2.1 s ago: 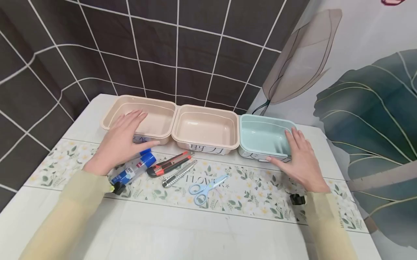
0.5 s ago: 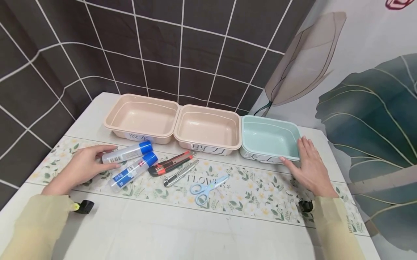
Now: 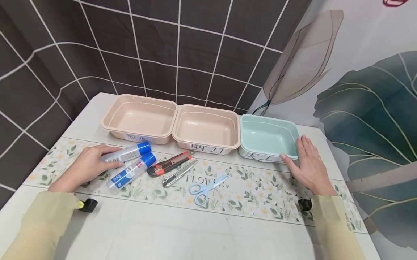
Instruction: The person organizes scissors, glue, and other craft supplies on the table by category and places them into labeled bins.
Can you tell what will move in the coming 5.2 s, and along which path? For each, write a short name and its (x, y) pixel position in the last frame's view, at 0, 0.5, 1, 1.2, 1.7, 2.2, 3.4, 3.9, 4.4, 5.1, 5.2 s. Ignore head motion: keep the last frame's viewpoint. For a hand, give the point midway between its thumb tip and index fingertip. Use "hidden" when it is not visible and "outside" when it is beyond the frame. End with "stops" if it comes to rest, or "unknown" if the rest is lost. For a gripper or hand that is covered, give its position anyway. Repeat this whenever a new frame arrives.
clear glue bottle with blue cap: (126, 153) (127, 153) (120, 153) (118, 149) (126, 132) (131, 116) (145, 120) (147, 115) stops
left hand: (122, 156) (122, 156) (116, 156) (115, 152) (122, 135) (126, 117) (138, 107) (139, 109) (142, 123) (132, 149) (132, 152)

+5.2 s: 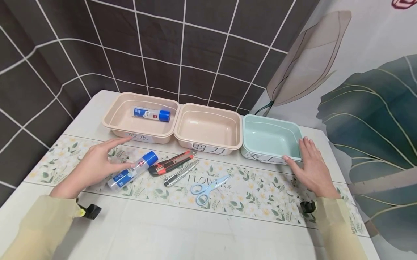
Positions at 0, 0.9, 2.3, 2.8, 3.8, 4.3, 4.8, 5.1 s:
clear glue bottle with blue cap: (134, 170) (134, 169) (128, 157) (130, 141) (142, 111) (145, 117) (148, 120) (149, 127)
left hand: (135, 151) (136, 168) (129, 157) (132, 142) (142, 111) (146, 117) (145, 116) (143, 109)

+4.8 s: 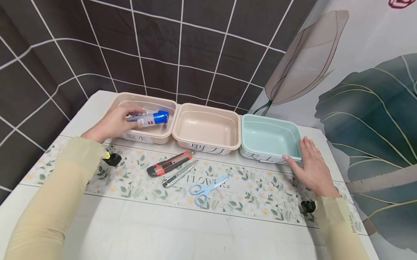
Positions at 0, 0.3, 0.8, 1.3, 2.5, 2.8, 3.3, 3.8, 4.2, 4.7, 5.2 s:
left hand: (144, 116) (141, 109) (143, 114) (154, 135) (167, 169) (177, 173) (199, 187) (208, 194) (207, 195) (207, 197) (207, 198)

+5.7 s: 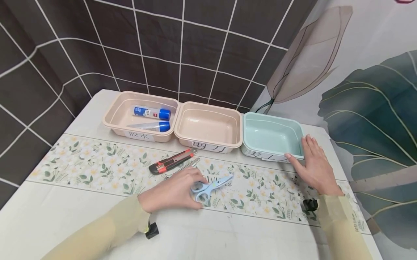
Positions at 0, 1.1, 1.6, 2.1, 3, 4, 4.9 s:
light blue scissors: (210, 188) (202, 137) (205, 121) (206, 121) (204, 133) stops
left hand: (208, 196) (199, 147) (202, 126) (205, 125) (203, 119) (188, 142) (175, 163)

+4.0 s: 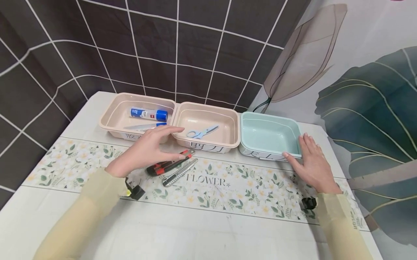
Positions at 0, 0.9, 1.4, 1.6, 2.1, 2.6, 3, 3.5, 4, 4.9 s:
red and black utility knife: (169, 164) (171, 162) (172, 161) (172, 161) (173, 161) (173, 161) (170, 161) (179, 159) (202, 153) (242, 126)
left hand: (185, 143) (173, 165) (172, 163) (172, 164) (172, 165) (172, 165) (168, 164) (178, 164) (199, 156) (238, 129)

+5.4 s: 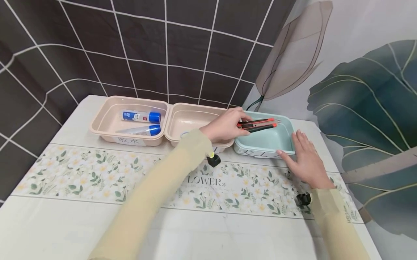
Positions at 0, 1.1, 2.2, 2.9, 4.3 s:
red and black utility knife: (257, 126) (259, 139) stops
left hand: (255, 127) (269, 112) (218, 118) (191, 131) (176, 178)

